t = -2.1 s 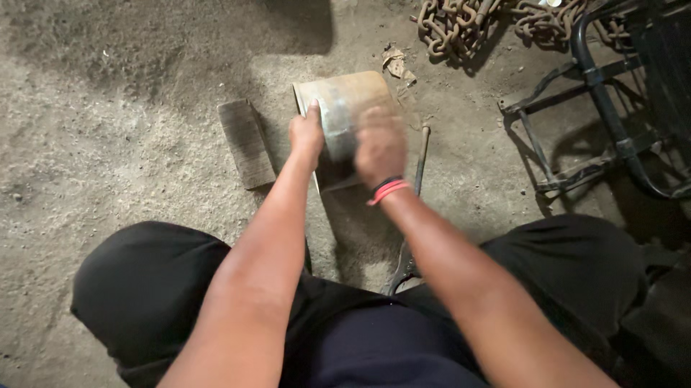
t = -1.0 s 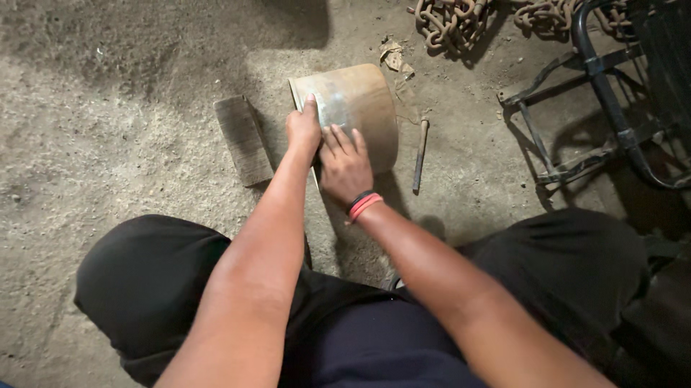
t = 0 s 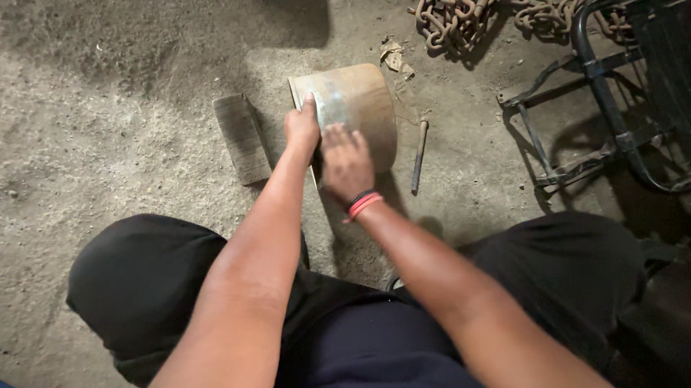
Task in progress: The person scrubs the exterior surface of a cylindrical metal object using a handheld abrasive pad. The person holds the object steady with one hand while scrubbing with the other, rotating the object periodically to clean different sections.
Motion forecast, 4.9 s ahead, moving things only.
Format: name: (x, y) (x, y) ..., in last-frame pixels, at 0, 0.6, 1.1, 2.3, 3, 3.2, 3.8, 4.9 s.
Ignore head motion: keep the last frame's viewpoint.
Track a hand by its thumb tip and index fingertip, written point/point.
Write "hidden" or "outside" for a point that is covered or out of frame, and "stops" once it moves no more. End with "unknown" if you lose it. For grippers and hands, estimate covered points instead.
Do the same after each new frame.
right hand: (334, 150)/(330, 129) (334, 153)/(329, 135) (335, 147)/(331, 128) (344, 145)/(338, 124) (374, 121)/(372, 102) (335, 150)/(330, 131) (343, 149)/(336, 130) (362, 130)/(356, 111)

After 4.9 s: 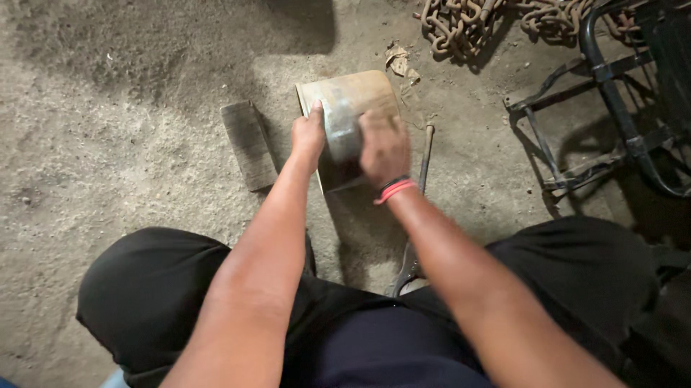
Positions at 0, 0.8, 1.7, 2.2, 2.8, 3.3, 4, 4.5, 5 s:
rusty metal cylinder: (348, 127) (351, 122) (351, 128) (349, 130) (350, 127) (356, 126) (361, 130) stops
small dark abrasive pad: hidden hidden (383, 114) (376, 120) (371, 122) (379, 126) (389, 119) (399, 104) (383, 119)
left hand: (317, 104)/(320, 126) (317, 100)/(318, 120) (317, 104)/(324, 127) (318, 104)/(321, 126) (321, 103)/(315, 122) (333, 107)/(301, 105) (335, 139)/(323, 111) (333, 132)/(324, 110) (333, 136)/(320, 96)
right hand: (367, 137)/(360, 118) (360, 146)/(355, 127) (388, 134)/(382, 111) (383, 135)/(378, 114) (371, 138)/(370, 118) (382, 142)/(380, 116) (397, 133)/(392, 110) (403, 121)/(404, 100) (391, 134)/(389, 113)

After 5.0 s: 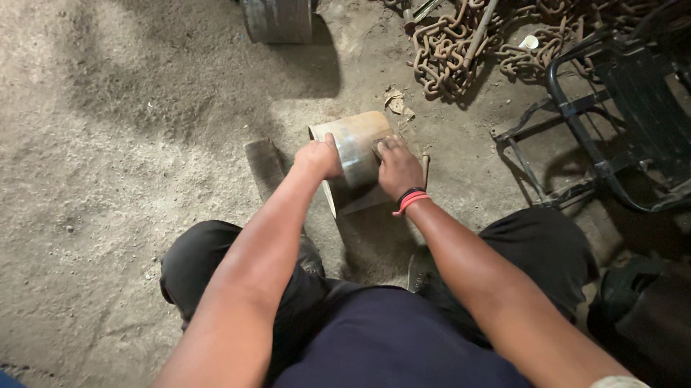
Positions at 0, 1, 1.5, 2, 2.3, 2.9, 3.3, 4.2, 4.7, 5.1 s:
rusty metal cylinder: (360, 161) (349, 157) (347, 158) stops
small dark abrasive pad: (378, 149) (353, 162) (340, 168) (373, 150) (351, 163) (352, 161) (353, 159) (345, 166) (359, 154) (358, 154)
left hand: (337, 165)/(325, 134) (323, 172)/(320, 134) (320, 173)/(319, 135) (320, 172)/(319, 135) (320, 171)/(318, 135) (326, 175)/(321, 135) (323, 171)/(321, 134) stops
right hand: (386, 160)/(382, 144) (367, 173)/(362, 152) (361, 179)/(351, 160) (371, 166)/(366, 149) (361, 179)/(354, 159) (375, 164)/(370, 144) (367, 172)/(360, 151) (363, 174)/(355, 155) (367, 169)/(360, 151) (363, 171)/(359, 151)

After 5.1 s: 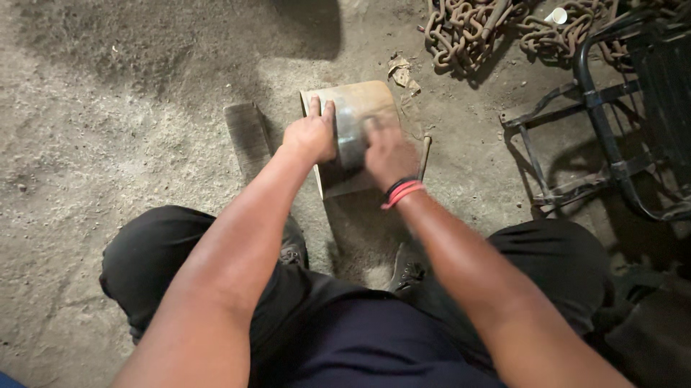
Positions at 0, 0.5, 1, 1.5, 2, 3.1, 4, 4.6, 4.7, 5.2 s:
small dark abrasive pad: (367, 128) (385, 118) (365, 132) (344, 145) (349, 142) hidden hidden (363, 131) (397, 113) (386, 119)
left hand: (320, 144)/(326, 98) (323, 144)/(327, 97) (325, 143)/(329, 96) (326, 142)/(330, 95) (327, 143)/(330, 96) (329, 148)/(333, 96) (328, 143)/(331, 93) (328, 147)/(330, 93) (335, 153)/(331, 94) (331, 148)/(332, 94)
right hand: (371, 149)/(368, 124) (383, 139)/(381, 116) (380, 142)/(377, 119) (361, 157)/(356, 135) (363, 154)/(361, 132) (381, 138)/(378, 118) (368, 147)/(366, 122) (372, 141)/(370, 128) (390, 131)/(392, 117) (383, 131)/(383, 117)

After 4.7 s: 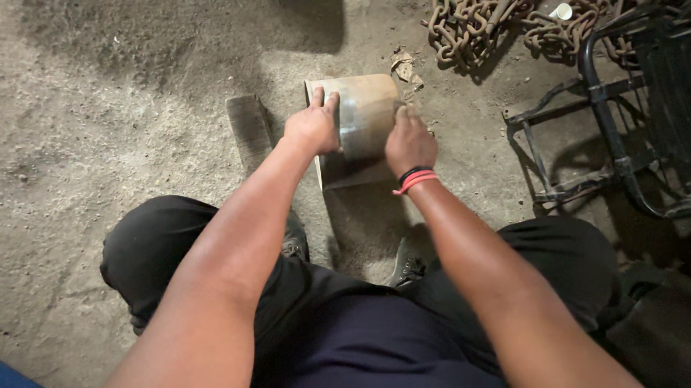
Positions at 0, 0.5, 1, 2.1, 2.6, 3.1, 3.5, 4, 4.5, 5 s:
small dark abrasive pad: (398, 110) (387, 115) hidden (388, 112) (363, 129) (383, 117) (387, 116) (392, 114) (397, 112) (397, 110)
right hand: (391, 127)/(393, 114) (384, 128)/(384, 113) (370, 140)/(367, 123) (387, 123)/(389, 116) (370, 143)/(368, 118) (387, 128)/(386, 108) (374, 136)/(371, 122) (386, 130)/(383, 115) (392, 124)/(392, 112) (390, 123)/(393, 113)

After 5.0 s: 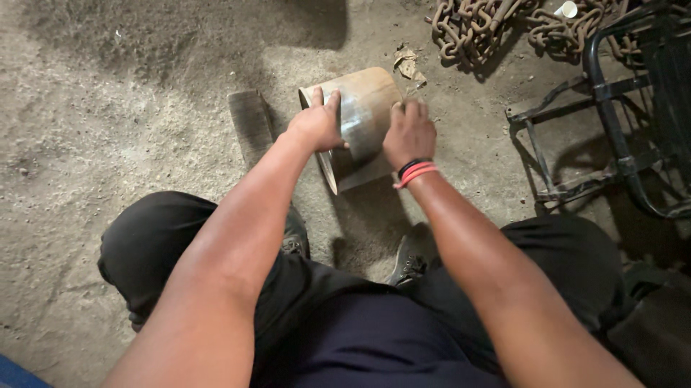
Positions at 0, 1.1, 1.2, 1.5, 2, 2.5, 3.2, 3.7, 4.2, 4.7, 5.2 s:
small dark abrasive pad: (396, 109) (346, 134) (352, 133) (349, 133) (349, 135) (350, 135) (351, 135) (342, 137) (353, 136) (381, 115) hidden
left hand: (344, 149)/(333, 92) (342, 145)/(337, 91) (342, 146)/(336, 91) (340, 144)/(337, 91) (338, 141)/(337, 88) (338, 145)/(335, 89) (338, 144)/(337, 89) (332, 134)/(338, 86) (338, 144)/(339, 89) (339, 146)/(339, 93) (340, 150)/(339, 93)
right hand: (390, 122)/(392, 112) (358, 143)/(357, 128) (365, 138)/(362, 125) (364, 138)/(361, 126) (366, 136)/(359, 119) (374, 136)/(366, 117) (367, 139)/(361, 123) (360, 144)/(353, 126) (367, 137)/(362, 122) (382, 128)/(377, 113) (383, 124)/(380, 110)

